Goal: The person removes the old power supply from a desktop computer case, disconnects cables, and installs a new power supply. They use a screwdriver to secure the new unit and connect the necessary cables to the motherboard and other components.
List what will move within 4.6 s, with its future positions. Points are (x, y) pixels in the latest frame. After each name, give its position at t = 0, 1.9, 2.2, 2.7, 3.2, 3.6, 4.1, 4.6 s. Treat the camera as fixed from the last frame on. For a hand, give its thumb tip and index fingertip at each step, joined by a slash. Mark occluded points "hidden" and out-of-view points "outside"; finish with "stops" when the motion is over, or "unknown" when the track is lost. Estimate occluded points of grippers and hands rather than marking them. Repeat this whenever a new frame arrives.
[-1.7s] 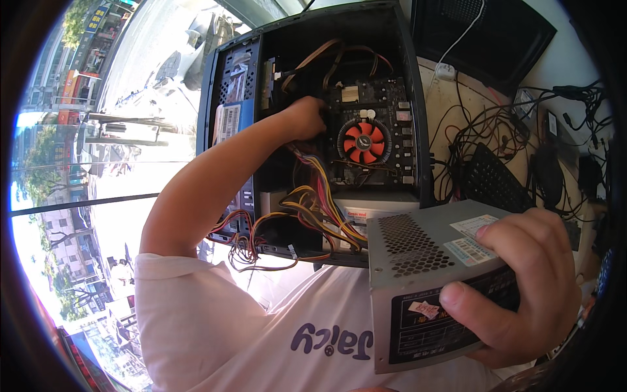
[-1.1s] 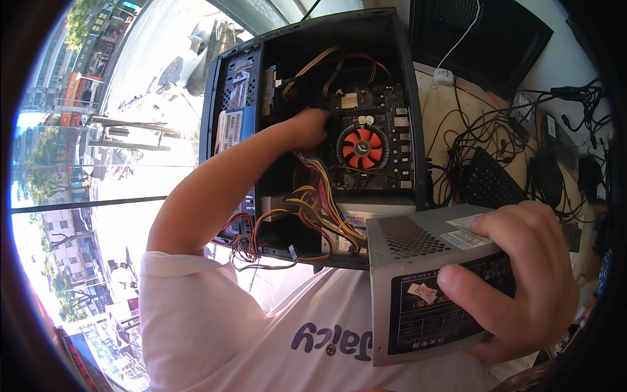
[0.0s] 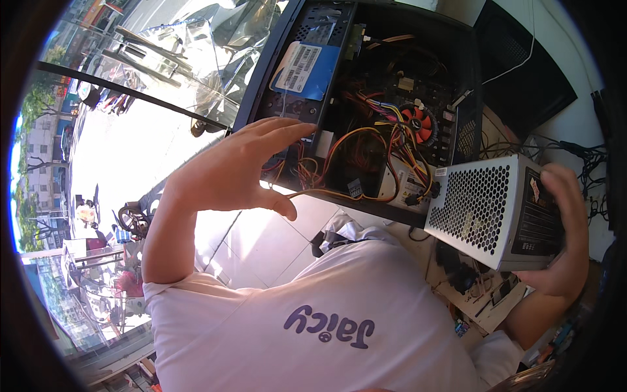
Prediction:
grey metal power supply unit: (495, 213) (498, 204) (488, 254) (489, 246) (497, 242) (500, 236) stops
yellow and black CPU power cable with connector: hidden (421, 201) (412, 66) hidden hidden hidden hidden hidden
left hand: (293, 204)/(309, 126) (404, 179)/(423, 168) (417, 54)/(411, 69) (423, 160)/(421, 163) (423, 169)/(422, 169) (419, 173)/(416, 175) (422, 176)/(421, 177) (415, 169)/(414, 169)
right hand: (527, 268)/(546, 175) (514, 263)/(545, 173) (510, 313)/(537, 248) (503, 305)/(539, 254) (500, 304)/(538, 240) (500, 297)/(534, 238) (503, 300)/(526, 245) (504, 297)/(532, 238)

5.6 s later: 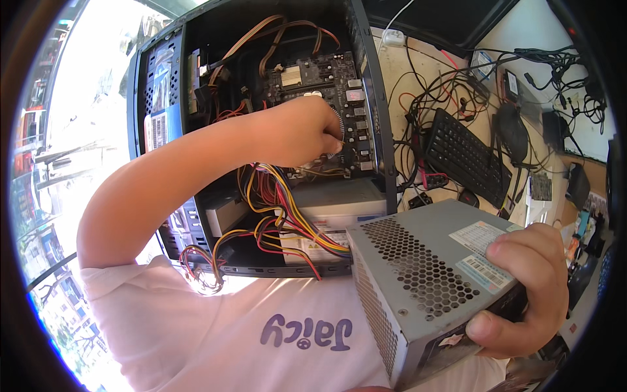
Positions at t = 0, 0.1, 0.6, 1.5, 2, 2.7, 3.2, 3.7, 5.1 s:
yellow and black CPU power cable with connector: (341, 140) (347, 139) (351, 123) (326, 88) (286, 39) (293, 20) (287, 15) (282, 10) hidden
left hand: (334, 146)/(332, 141) (341, 146)/(338, 143) (342, 127)/(342, 126) (255, 47)/outside (247, 65)/(289, 2) (262, 37)/(326, 11) (276, 44)/(331, 1) (267, 49)/(324, 17) (343, 154)/(345, 149)
right hand: (453, 328)/(479, 315) (452, 328)/(478, 313) (458, 326)/(473, 317) (443, 327)/(480, 307) (442, 329)/(482, 305) (444, 330)/(483, 303) (442, 330)/(484, 301) (442, 332)/(482, 302) (449, 330)/(486, 306)

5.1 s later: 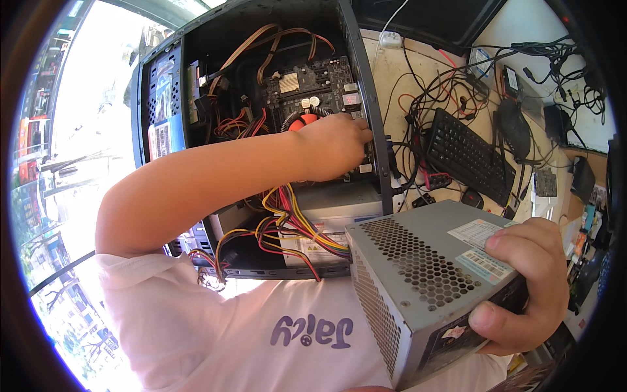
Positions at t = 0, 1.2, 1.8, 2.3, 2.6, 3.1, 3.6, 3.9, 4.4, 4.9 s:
grey metal power supply unit: (431, 284) (430, 303) (430, 304) (431, 294) (432, 291) (434, 290) (435, 288) (434, 287) (424, 309) (218, 301)
left hand: (343, 158)/(344, 153) (459, 242)/(447, 213) (344, 159)/(343, 151) (340, 169)/(339, 157) (342, 171)/(339, 158) (342, 171)/(343, 159) (337, 166)/(339, 159) (344, 164)/(344, 158) (343, 161)/(345, 155) (231, 126)/(184, 122)
right hand: (447, 330)/(478, 306) (453, 337)/(479, 259) (444, 338)/(487, 297) (449, 345)/(489, 302) (453, 339)/(492, 296) (450, 332)/(495, 288) (453, 334)/(497, 288) (451, 336)/(494, 285) (432, 340)/(456, 291) (370, 327)/(381, 330)

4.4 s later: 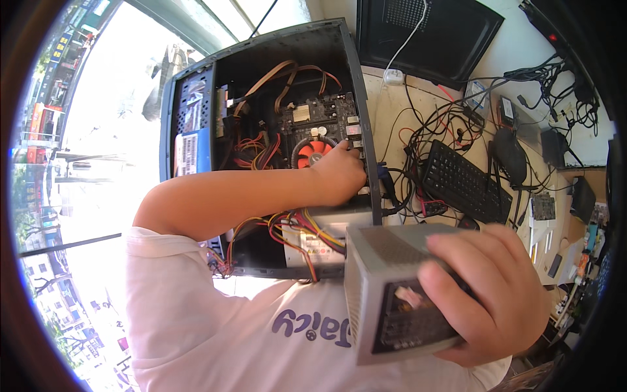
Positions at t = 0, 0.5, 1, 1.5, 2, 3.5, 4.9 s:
grey metal power supply unit: (404, 291) (223, 277) (323, 249) (322, 260) (327, 253) (400, 213) (523, 192)
black mains power cord: hidden hidden hidden (360, 201) (412, 247) hidden hidden
left hand: (346, 185)/(348, 179) (252, 139)/(211, 132) (268, 326)/(214, 203) (278, 307)/(227, 226) (279, 311)/(238, 228) (149, 251)/(159, 233) (195, 182)/(214, 167)
right hand: (416, 330)/(427, 265) (354, 299)/(358, 280) (417, 202)/(418, 192) (360, 215)/(361, 203) (417, 258)/(417, 240) (475, 316)/(511, 169) (568, 221)/(580, 185)

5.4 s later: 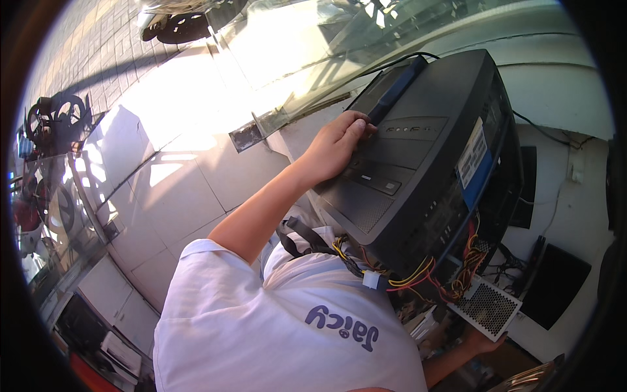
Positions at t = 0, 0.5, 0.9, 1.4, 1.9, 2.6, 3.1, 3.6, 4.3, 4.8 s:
grey metal power supply unit: (486, 307) (464, 306) (449, 302) (446, 307) (449, 318) (457, 318) (460, 317) (461, 317) (461, 313) (449, 309)
left hand: (359, 119)/(367, 122) (339, 105)/(349, 107) (358, 98)/(363, 104) (399, 74)/(382, 65) unknown
right hand: (506, 330)/(507, 313) (501, 334)/(508, 299) (478, 345)/(483, 324) (472, 321)/(476, 299) (472, 303)/(476, 280) (465, 288)/(471, 263) (462, 282)/(470, 254) (460, 279)/(470, 250) (457, 288)/(470, 260) (450, 326)/(463, 305)

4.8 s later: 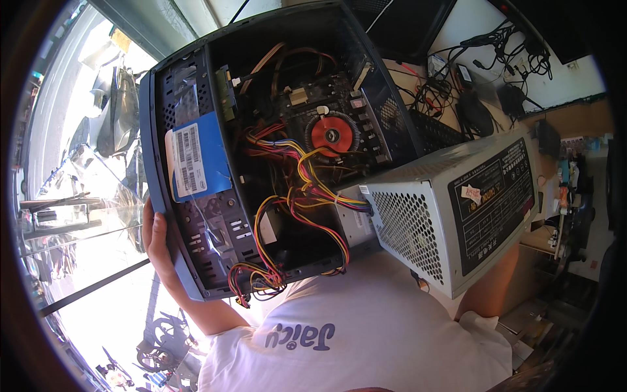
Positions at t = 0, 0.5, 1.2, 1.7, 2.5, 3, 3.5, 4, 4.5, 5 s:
grey metal power supply unit: (453, 209) (441, 197) (411, 184) (404, 233) (380, 237) (399, 219) (405, 215) (418, 218) (411, 232) (401, 250)
black mains power cord: hidden hidden (467, 180) (467, 180) (467, 180) (467, 180) (467, 156) (465, 177) (432, 186) (455, 142)
right hand: (467, 233)/(475, 179) (496, 243)/(508, 206) (454, 220)/(454, 121) (439, 240)/(456, 244) (421, 243)/(452, 255) (429, 217)/(459, 222) (451, 198)/(464, 176) (451, 188)/(448, 171) (429, 201)/(430, 180) (428, 211)/(462, 180)

